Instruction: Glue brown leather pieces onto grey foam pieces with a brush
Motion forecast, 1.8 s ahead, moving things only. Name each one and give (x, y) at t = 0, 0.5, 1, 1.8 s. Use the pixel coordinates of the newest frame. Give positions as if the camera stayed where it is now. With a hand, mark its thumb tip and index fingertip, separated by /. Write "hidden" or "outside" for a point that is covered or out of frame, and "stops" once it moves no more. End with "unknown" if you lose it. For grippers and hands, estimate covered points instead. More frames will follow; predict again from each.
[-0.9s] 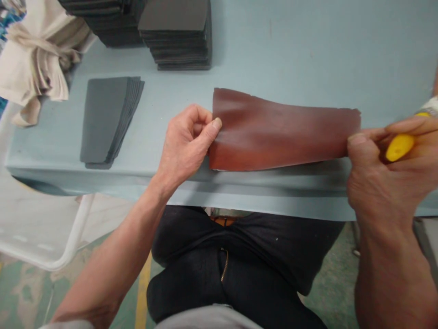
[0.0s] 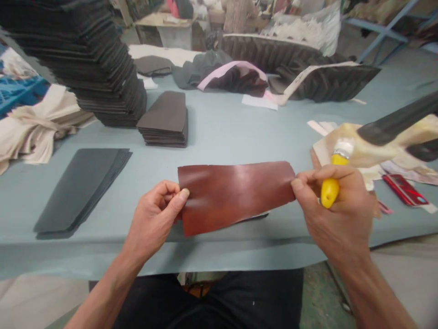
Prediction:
brown leather piece: (236, 194) (256, 122) (253, 125) (244, 99)
yellow-handled glue brush: (337, 167) outside (331, 126) (351, 152)
left hand: (190, 191)/(181, 201) (207, 145)/(195, 155) (222, 120)/(214, 122) (249, 71)/(243, 79)
right hand: (294, 179)/(312, 179) (346, 75)/(369, 61) (298, 135)/(306, 137) (309, 162)/(320, 165)

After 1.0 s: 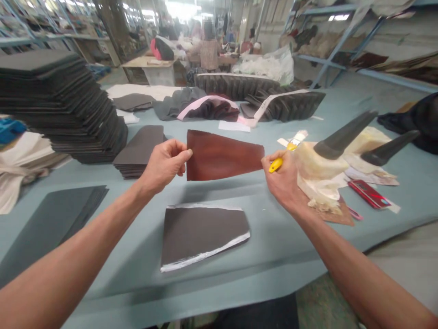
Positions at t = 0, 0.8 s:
brown leather piece: (223, 155) (214, 133)
yellow-handled glue brush: (289, 150) (308, 172)
left hand: (193, 154)/(186, 157) (213, 112)/(211, 117)
right hand: (265, 159)/(272, 160) (277, 184)/(287, 185)

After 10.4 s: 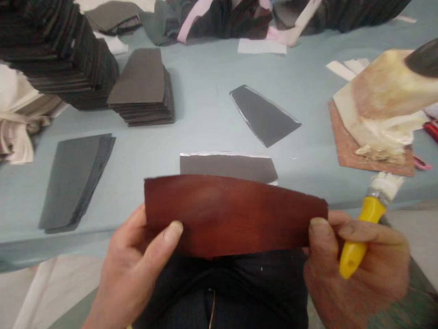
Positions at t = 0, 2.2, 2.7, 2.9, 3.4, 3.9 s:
brown leather piece: (234, 217) (241, 174) (239, 176) (239, 176) (237, 178) (227, 175)
yellow-handled glue brush: (370, 215) (322, 165) (315, 167) (316, 167) (312, 155) (310, 148)
left hand: (165, 239)/(172, 213) (194, 178)/(173, 195) (196, 179)/(176, 195) (194, 181)/(177, 197) (194, 182)/(178, 195) (191, 178)/(178, 192)
right hand: (304, 219)/(337, 242) (286, 161)/(314, 163) (281, 165)/(305, 170) (283, 166)/(300, 167) (280, 166)/(301, 169) (277, 162)/(288, 163)

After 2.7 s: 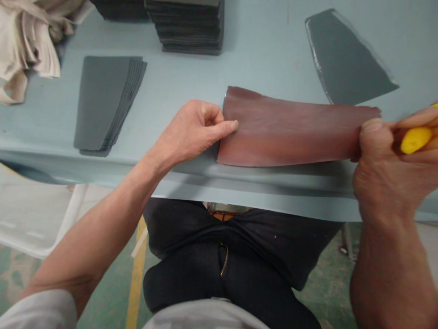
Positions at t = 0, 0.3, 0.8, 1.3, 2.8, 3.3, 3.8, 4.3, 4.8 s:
brown leather piece: (296, 132) (294, 132) (292, 134) (278, 129) (270, 127) (273, 127) (270, 128) (286, 130) (287, 131)
yellow-handled glue brush: (421, 135) (418, 137) (431, 115) (426, 106) (411, 110) (407, 109) (414, 107) (415, 110) (385, 134)
left hand: (239, 126)/(213, 139) (235, 129)/(214, 141) (234, 131)/(215, 140) (232, 123)/(214, 138) (219, 123)/(201, 131) unknown
right hand: (357, 129)/(395, 139) (356, 133)/(385, 136) (355, 129)/(389, 137) (350, 125)/(366, 128) (350, 117)/(371, 118) (342, 119)/(364, 120) (339, 123)/(363, 124) (336, 128)/(357, 125) (337, 129)/(354, 127)

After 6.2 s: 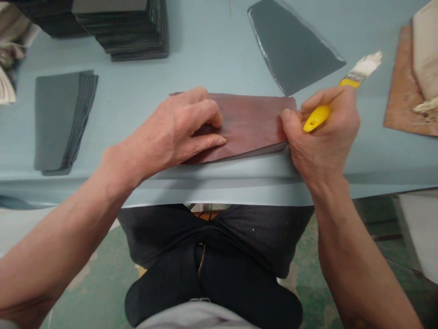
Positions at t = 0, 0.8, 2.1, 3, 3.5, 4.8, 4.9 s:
brown leather piece: (234, 125) (231, 126) (224, 125) (217, 124) (222, 126) (223, 122) (223, 121)
yellow-handled glue brush: (344, 90) (344, 92) (406, 73) (290, 60) (286, 63) (261, 100) (259, 100)
left hand: (222, 140)/(219, 136) (205, 136)/(202, 135) (201, 142)/(196, 138) (201, 142)/(197, 137) (198, 139)/(199, 131) (218, 147)/(218, 137) (218, 145)/(217, 132)
right hand: (284, 112)/(304, 111) (287, 120)/(304, 110) (280, 119)/(310, 105) (234, 136)/(253, 109) (231, 129)/(249, 113) (239, 133)/(233, 141) (238, 134)/(231, 141)

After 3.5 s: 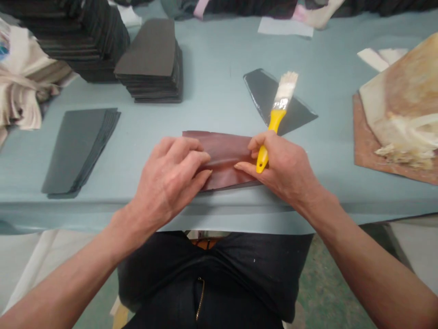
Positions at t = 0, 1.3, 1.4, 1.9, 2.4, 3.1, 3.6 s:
yellow-handled glue brush: (276, 119) (259, 143) (258, 142) (259, 143) (261, 141) (268, 133) (274, 134)
left hand: (207, 171)/(208, 164) (224, 178)/(222, 168) (223, 176)/(222, 164) (222, 174)/(218, 143) (222, 171)/(203, 133) (220, 167)/(207, 133) (207, 162)/(200, 131)
right hand: (234, 162)/(249, 150) (241, 167)/(236, 173) (241, 167)/(234, 172) (242, 167)/(234, 169) (238, 164)/(236, 164) (235, 160)/(238, 152) (239, 163)/(244, 151)

